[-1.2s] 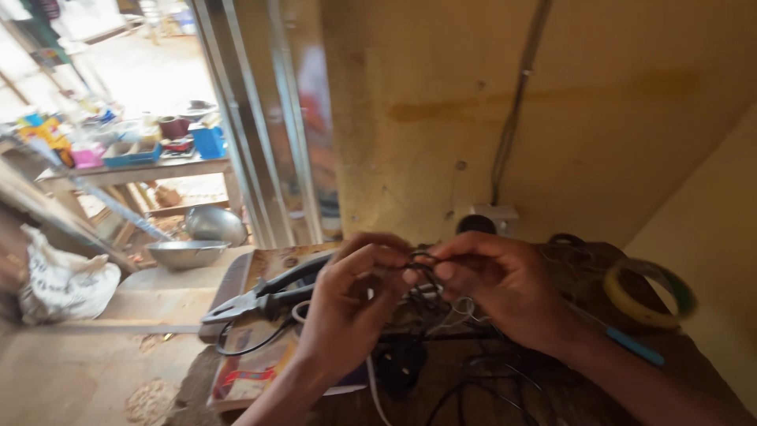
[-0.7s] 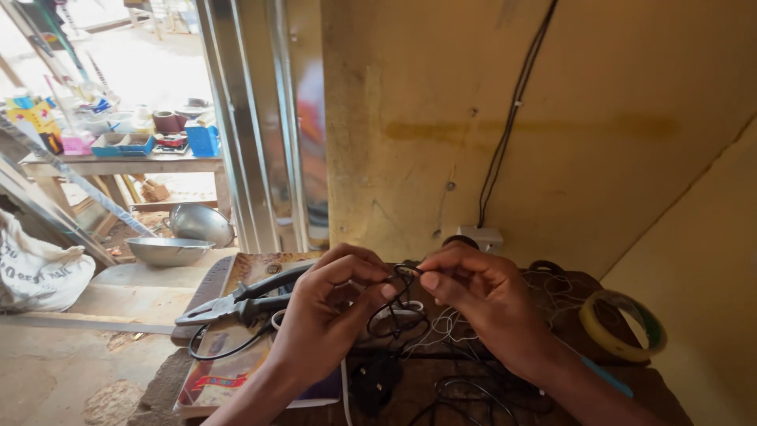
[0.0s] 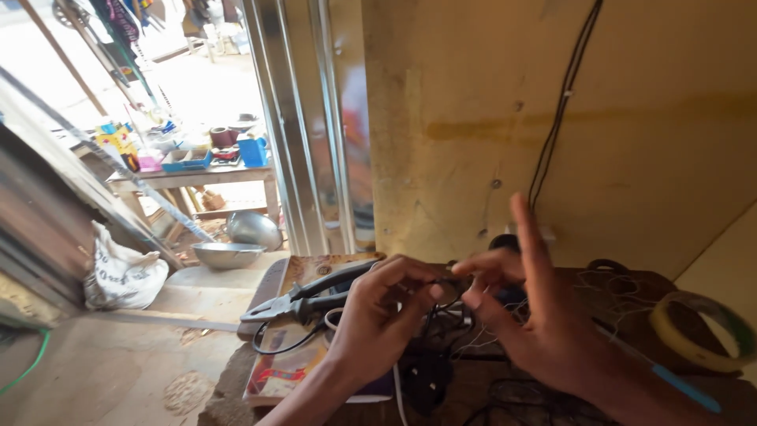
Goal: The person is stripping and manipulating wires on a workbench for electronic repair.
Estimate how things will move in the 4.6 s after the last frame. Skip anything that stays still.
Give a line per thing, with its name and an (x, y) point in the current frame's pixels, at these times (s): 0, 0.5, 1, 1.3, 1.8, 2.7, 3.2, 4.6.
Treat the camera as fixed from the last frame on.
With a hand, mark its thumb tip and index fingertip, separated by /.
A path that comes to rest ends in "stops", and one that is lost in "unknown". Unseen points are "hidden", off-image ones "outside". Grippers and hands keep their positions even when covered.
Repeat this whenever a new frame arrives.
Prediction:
thin black cable: (451, 288) (448, 276) (442, 288) (443, 281) (459, 291) (460, 275) (451, 286) (455, 291)
left hand: (436, 292)/(439, 285) (432, 282)/(431, 275) (426, 285)/(428, 278) (425, 280)/(427, 275) (440, 292)/(443, 282) (452, 308)/(445, 284) (441, 302)/(439, 294) (437, 284)/(450, 298)
right hand: (470, 302)/(512, 205) (479, 304)/(465, 279) (516, 278)/(491, 265) (485, 299)/(472, 259) (470, 305)/(460, 274) (481, 280)/(475, 272) (468, 295)/(458, 282) (475, 297)/(472, 289)

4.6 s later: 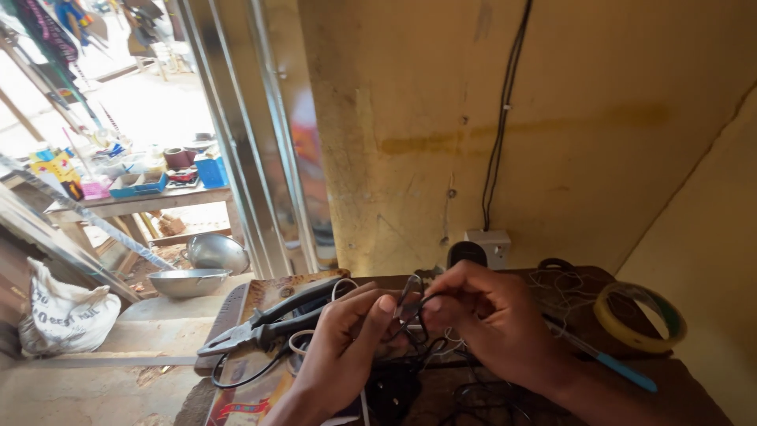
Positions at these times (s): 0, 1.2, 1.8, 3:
thin black cable: (413, 305) (419, 281) (411, 285) (408, 300)
left hand: (394, 300)/(409, 312) (409, 313)/(409, 284) (392, 302)/(395, 281) (413, 316)/(408, 298)
right hand: (432, 310)/(429, 301) (440, 284)/(438, 270) (453, 271)/(449, 262) (430, 309)/(405, 263)

